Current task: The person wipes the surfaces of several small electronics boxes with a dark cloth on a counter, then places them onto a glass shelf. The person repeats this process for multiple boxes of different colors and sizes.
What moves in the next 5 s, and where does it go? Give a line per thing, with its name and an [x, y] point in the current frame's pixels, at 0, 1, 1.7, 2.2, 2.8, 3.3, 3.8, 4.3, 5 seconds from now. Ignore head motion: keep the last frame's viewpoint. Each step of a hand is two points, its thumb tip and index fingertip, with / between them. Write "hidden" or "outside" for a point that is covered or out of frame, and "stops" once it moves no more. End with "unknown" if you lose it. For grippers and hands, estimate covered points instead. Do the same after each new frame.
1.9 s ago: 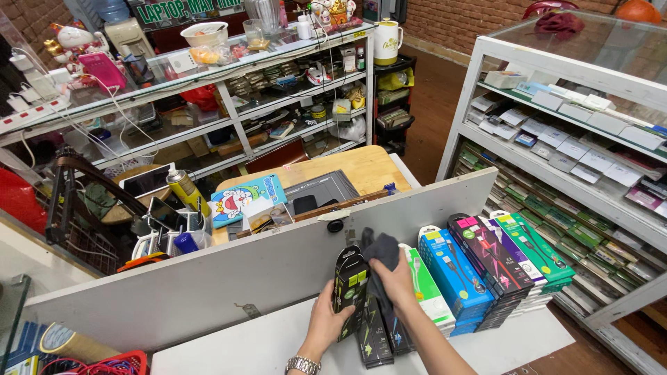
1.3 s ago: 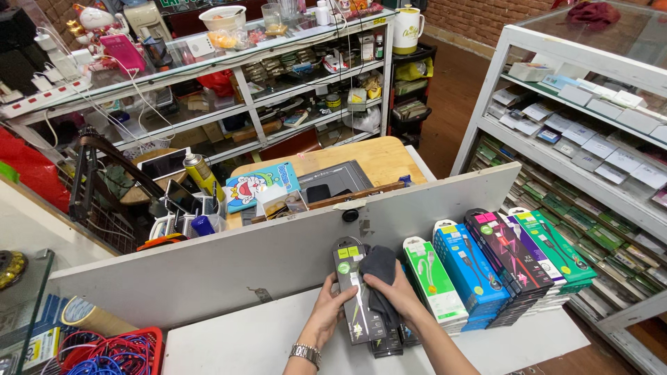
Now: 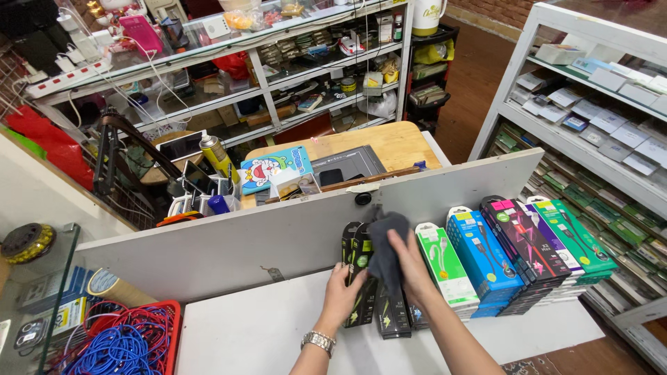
dark gray cloth: [388, 250] [382, 255] [413, 266] [418, 270] [414, 249] [385, 240] [403, 240] [404, 251] [403, 259]
black cable box with green labels: [360, 273] [340, 280] [336, 309] [336, 309] [336, 309] [336, 309] [336, 309] hidden hidden
black cable box with green labels: [392, 306] [392, 306] [392, 306] [378, 291] [388, 281] [371, 274] [344, 283] [331, 305] [331, 305]
black cable box with green labels: hidden hidden hidden hidden hidden [388, 299] [388, 299] [388, 299] [378, 277]
left hand: [367, 272]/[366, 267] [335, 270]/[330, 265] [354, 284]/[343, 270] [373, 293]/[369, 292] [376, 265]/[380, 260] [370, 277]/[367, 251] [338, 277]/[329, 262] [354, 282]/[338, 265] [375, 279]/[373, 269]
right hand: [388, 239]/[399, 226] [377, 256]/[393, 233] [406, 258]/[428, 244] [414, 264]/[433, 251] [400, 252]/[422, 229] [378, 242]/[407, 220] [398, 236]/[411, 226] [397, 246]/[407, 235] [392, 258]/[409, 237]

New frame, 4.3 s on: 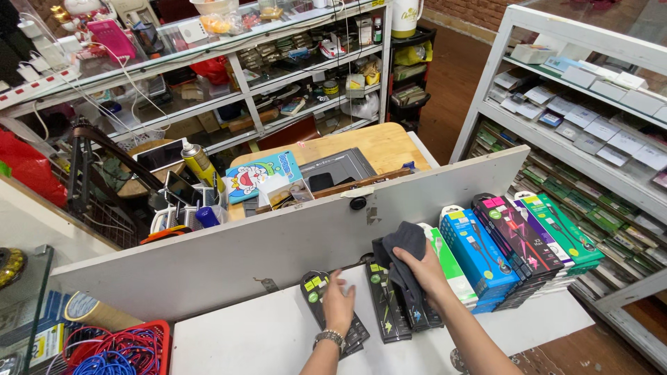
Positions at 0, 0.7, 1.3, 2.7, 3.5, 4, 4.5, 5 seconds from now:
dark gray cloth: [403, 255] [403, 264] [408, 241] [397, 258] [407, 257] [398, 240] [379, 236] [355, 255]
black cable box with green labels: [386, 300] [379, 284] [376, 287] [331, 300] [323, 306] stops
black cable box with green labels: hidden hidden hidden [388, 304] [385, 301] [374, 259] [363, 274] [346, 264]
left hand: [353, 288]/[335, 271] [374, 284]/[371, 273] [370, 277]/[365, 264] [321, 285]/[316, 279] [381, 284]/[367, 291] [370, 270]/[366, 259] [359, 273]/[356, 262] [330, 259]/[335, 251]
right hand: [396, 251]/[406, 239] [392, 264]/[408, 240] [396, 233]/[415, 218] [387, 259]/[406, 239] [400, 253]/[414, 239] [387, 237]/[400, 226] [371, 235]/[372, 229] [349, 267]/[363, 236]

